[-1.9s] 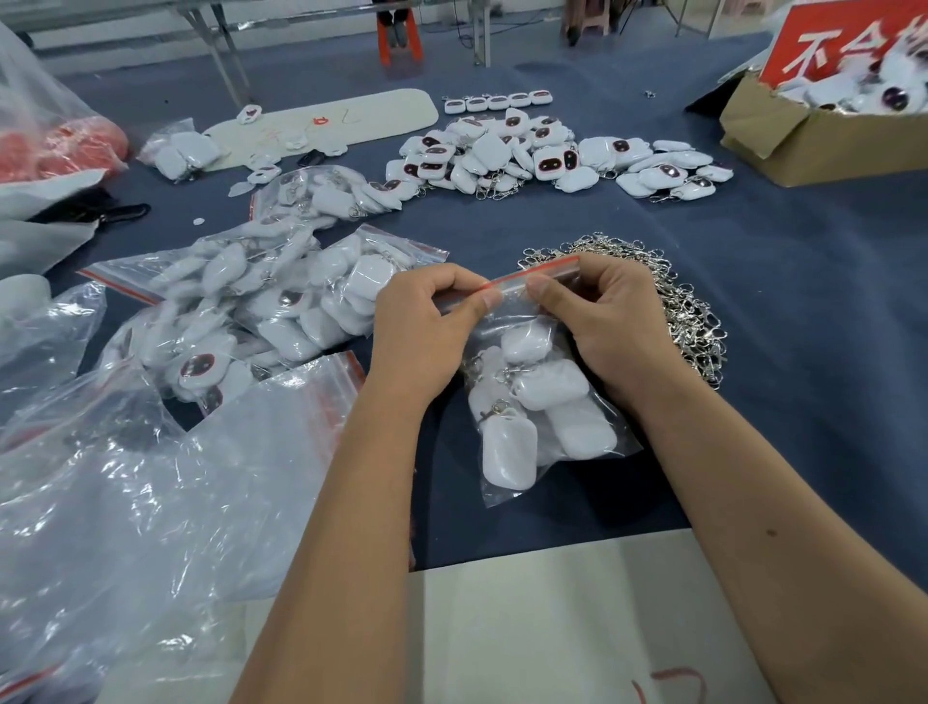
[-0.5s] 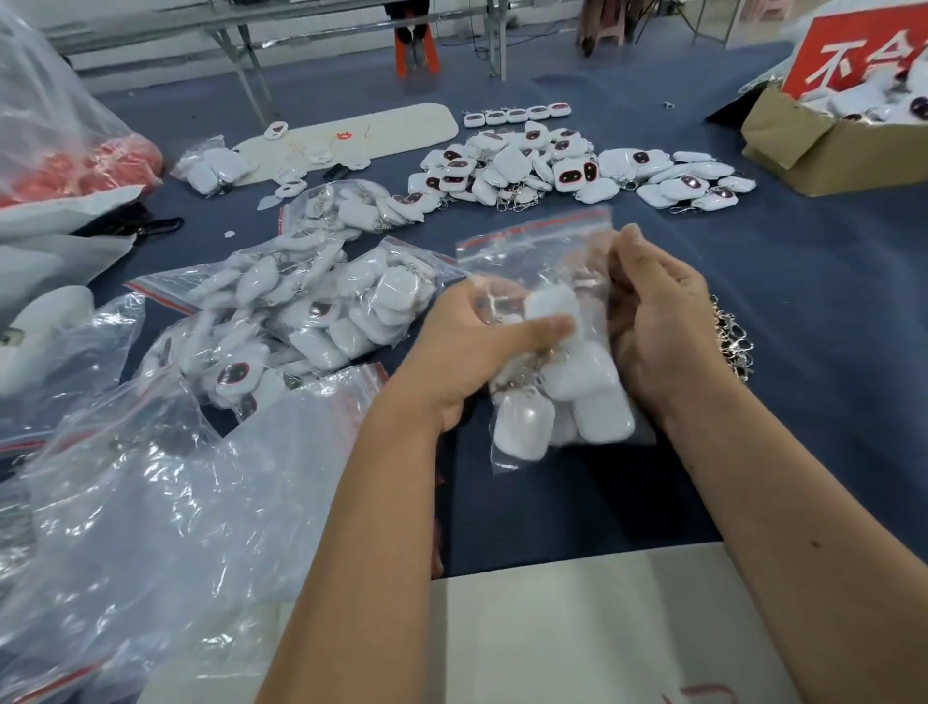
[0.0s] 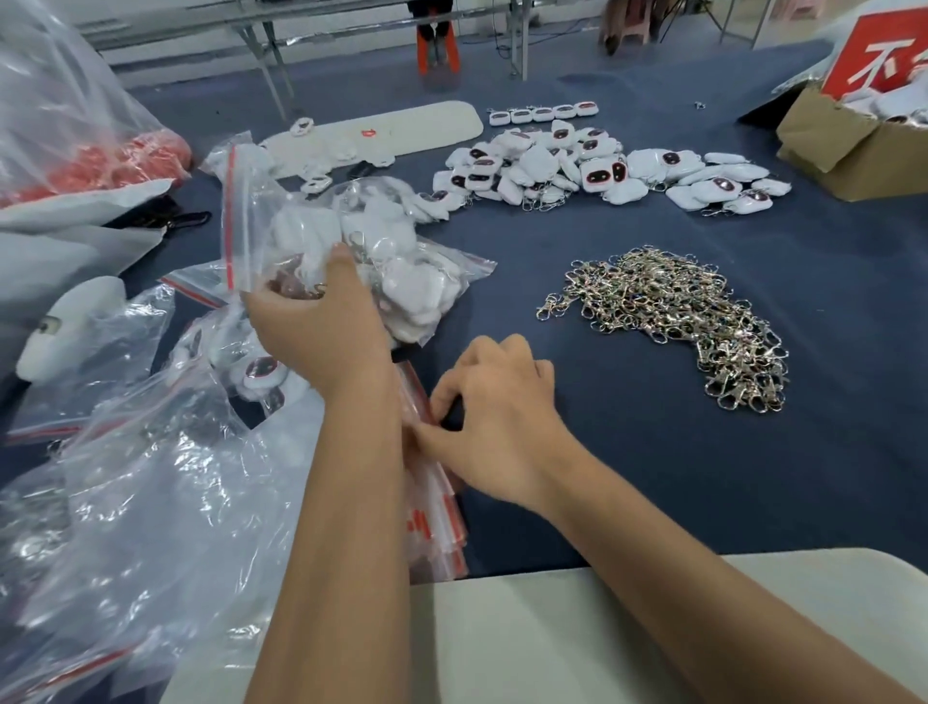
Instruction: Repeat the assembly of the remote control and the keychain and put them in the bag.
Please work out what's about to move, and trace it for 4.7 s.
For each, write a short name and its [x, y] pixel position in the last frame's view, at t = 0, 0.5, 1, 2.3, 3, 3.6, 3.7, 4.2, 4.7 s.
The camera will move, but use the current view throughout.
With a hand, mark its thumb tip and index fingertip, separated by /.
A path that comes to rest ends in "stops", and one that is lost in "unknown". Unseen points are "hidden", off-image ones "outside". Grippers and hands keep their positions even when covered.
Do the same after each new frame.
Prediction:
clear zip bag full of white remotes: [331, 250] [331, 275] stops
small clear zip bag with red strip: [410, 457] [508, 349] [552, 348] [563, 363] [555, 345] [547, 338] [549, 339] [544, 348] [459, 344]
left hand: [331, 243]/[289, 265] [416, 228]/[404, 210] [552, 288]/[537, 325] [541, 264]/[540, 301] [517, 315]/[521, 309] [519, 323]/[520, 307] [518, 322]/[520, 304] [530, 290]/[510, 293] [579, 309]/[541, 325]
right hand: [391, 420]/[435, 430] [525, 337]/[539, 345] [577, 327]/[580, 349] [575, 334]/[608, 285] [609, 352]/[560, 311] [559, 378]/[563, 321] [569, 384]/[569, 321] [582, 389]/[559, 303] [632, 221]/[608, 209]

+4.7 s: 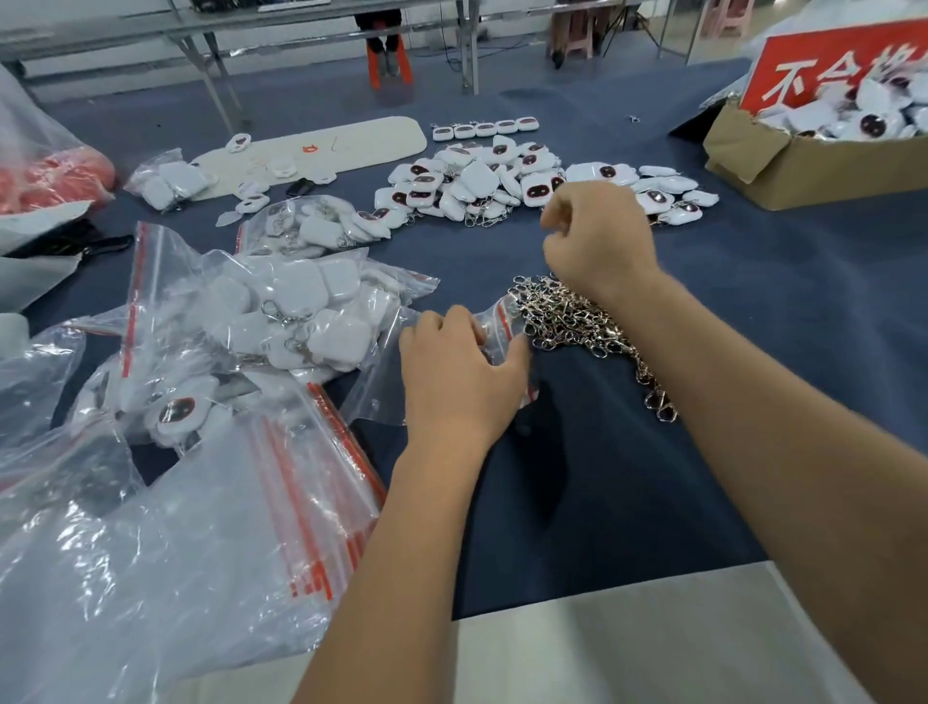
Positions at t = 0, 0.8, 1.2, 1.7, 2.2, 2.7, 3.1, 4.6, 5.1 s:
small clear zip bag with red strip: [399, 370] [393, 365] [399, 388] [399, 388] [399, 388] [399, 388] [399, 388] [378, 389] [367, 390]
white remote keychain with dark red face: hidden [515, 244] [529, 302] [522, 308] [520, 310] [522, 318] [509, 328] [506, 337] [469, 351]
left hand: [519, 328]/[482, 346] [507, 336]/[483, 346] [485, 291]/[482, 311] [498, 312]/[502, 290] [500, 319]/[500, 298] [505, 317]/[501, 299] [489, 329]/[473, 312] [474, 313]/[473, 313] [456, 298]/[451, 303]
right hand: [568, 237]/[545, 225] [514, 251]/[491, 249] [519, 304]/[523, 259] [520, 329]/[525, 284] [524, 326]/[524, 287] [534, 315]/[525, 295] [537, 305]/[506, 298] [498, 359]/[487, 324] [515, 329]/[489, 311]

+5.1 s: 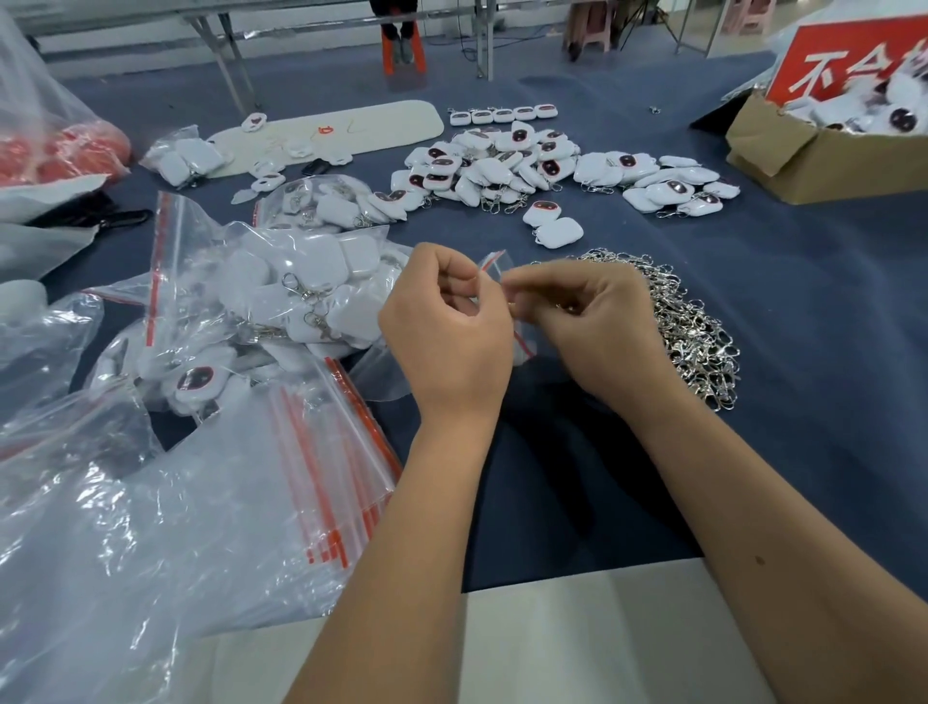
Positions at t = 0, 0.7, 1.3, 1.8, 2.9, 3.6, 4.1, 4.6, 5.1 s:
small clear zip bag with red strip: [384, 366] [427, 342] [414, 348] [414, 351] [408, 349] [391, 368] [387, 366] [434, 336] [431, 333]
white remote keychain with dark red face: [486, 332] [435, 349] [424, 352] [425, 353] [418, 354] hidden hidden hidden hidden
white remote keychain with dark red face: [558, 232] [555, 235] [545, 282] [553, 295] [557, 284] [529, 287] [488, 312] [448, 336] [445, 335]
white remote keychain with dark red face: [542, 213] [542, 213] [542, 213] [542, 213] [542, 213] [542, 213] [542, 213] [527, 216] [434, 238]
left hand: [476, 277]/[472, 282] [542, 317]/[539, 329] [509, 275]/[514, 276] [522, 294]/[536, 301] [527, 307]/[506, 321] [481, 299]/[486, 297] [488, 284]/[497, 278] [549, 334]/[558, 335] [542, 331]/[555, 337]
right hand: [532, 312]/[507, 292] [566, 237]/[578, 242] [551, 280]/[539, 285] [544, 288]/[544, 300] [553, 289]/[546, 282] [534, 295]/[545, 287] [536, 305]/[516, 292] [538, 251]/[531, 209] [527, 206]/[494, 171]

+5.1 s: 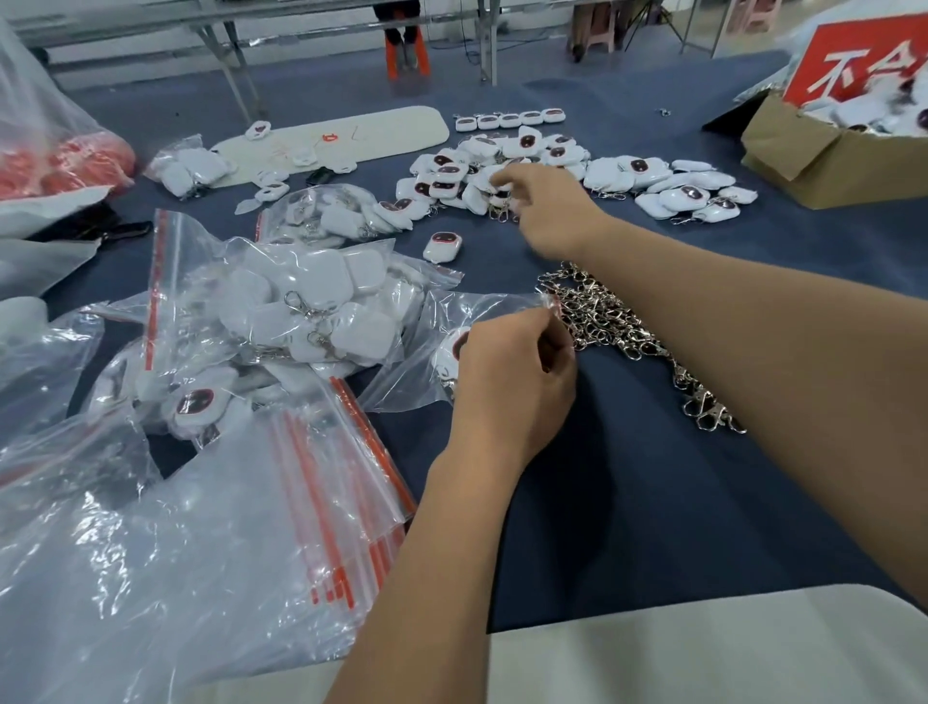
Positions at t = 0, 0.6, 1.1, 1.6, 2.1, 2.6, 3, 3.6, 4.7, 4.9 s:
small clear zip bag with red strip: [439, 351] [438, 349] [424, 357] [422, 362] [427, 358] [426, 360] [413, 368] [401, 376] [399, 386] [411, 371]
white remote keychain with dark red face: [454, 353] [451, 351] [435, 360] [431, 359] [436, 355] [435, 357] [421, 362] [408, 371] hidden hidden
white remote keychain with dark red face: hidden hidden [552, 254] [577, 307] [581, 306] [572, 300] [581, 291] [568, 283] hidden hidden
left hand: [556, 348]/[569, 355] [553, 350]/[566, 357] [532, 319]/[540, 326] [516, 331]/[537, 324] [523, 335]/[541, 341] [524, 342]/[545, 337] [532, 338]/[506, 334] [489, 324]/[492, 345] [501, 287]/[508, 295] [521, 297]/[522, 322]
right hand: [537, 214]/[502, 179] [528, 229]/[487, 201] [555, 257]/[539, 204] [579, 299]/[567, 293] [568, 303]/[570, 295] [562, 321]/[556, 290] [566, 307]/[563, 282] [571, 284]/[565, 283] [541, 359]/[502, 352] [591, 274]/[557, 271]

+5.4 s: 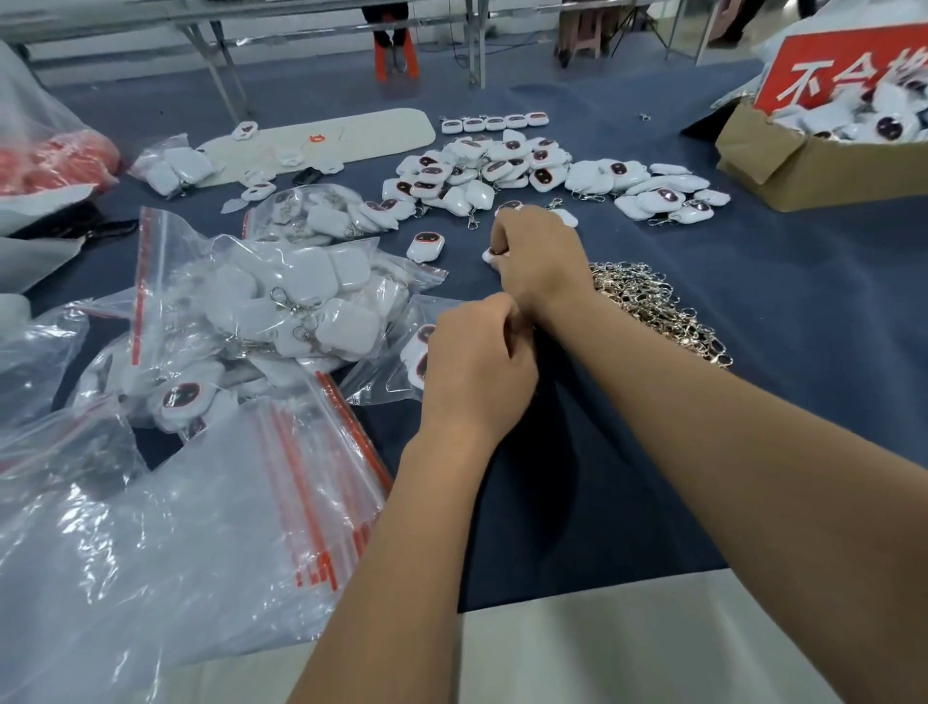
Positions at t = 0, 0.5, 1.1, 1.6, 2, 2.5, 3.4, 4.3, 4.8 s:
small clear zip bag with red strip: [407, 353] [403, 354] [404, 355] [406, 356] [405, 354] [404, 356] [390, 364] [383, 375] [404, 358]
white remote keychain with dark red face: [493, 253] [551, 236] [565, 295] [564, 296] [564, 298] [563, 292] [547, 286] hidden hidden
white remote keychain with dark red face: [564, 218] [564, 218] [564, 218] [564, 218] [564, 218] [564, 218] [564, 218] [564, 218] [548, 231]
left hand: [515, 320]/[514, 344] [510, 327]/[512, 339] [507, 335]/[516, 343] [512, 336]/[516, 346] [515, 333]/[519, 348] [506, 333]/[520, 338] [496, 320]/[479, 332] [489, 286]/[490, 305] [506, 305]/[502, 333]
right hand: [498, 249]/[503, 244] [547, 225]/[535, 239] [563, 286]/[555, 290] [552, 294]/[547, 293] [552, 295]/[546, 296] [553, 297]/[538, 294] [561, 283]/[569, 284] [506, 330]/[489, 330] [556, 245]/[544, 238]

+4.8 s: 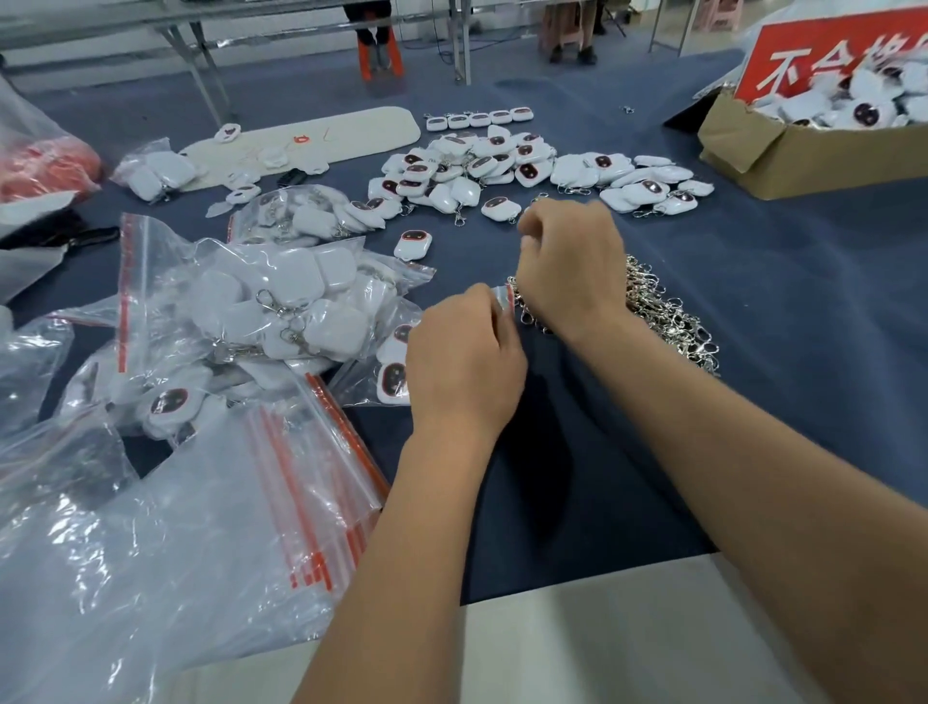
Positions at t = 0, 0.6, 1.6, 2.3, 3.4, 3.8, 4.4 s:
small clear zip bag with red strip: [393, 356] [386, 357] [389, 360] [388, 360] [385, 358] [382, 360] [376, 366]
white remote keychain with dark red face: [533, 229] [518, 238] [523, 309] [510, 306] [526, 286] [532, 281] hidden
left hand: [494, 299]/[491, 328] [490, 302]/[487, 328] [497, 284]/[506, 303] [504, 298]/[495, 317] [516, 311]/[474, 318] [478, 318]/[475, 336] [480, 295]/[477, 323]
right hand: [542, 239]/[530, 232] [542, 249]/[519, 236] [521, 307]/[512, 297] [515, 328]/[500, 296] [523, 303]/[519, 304] [530, 297]/[523, 298] [514, 312]/[492, 305]

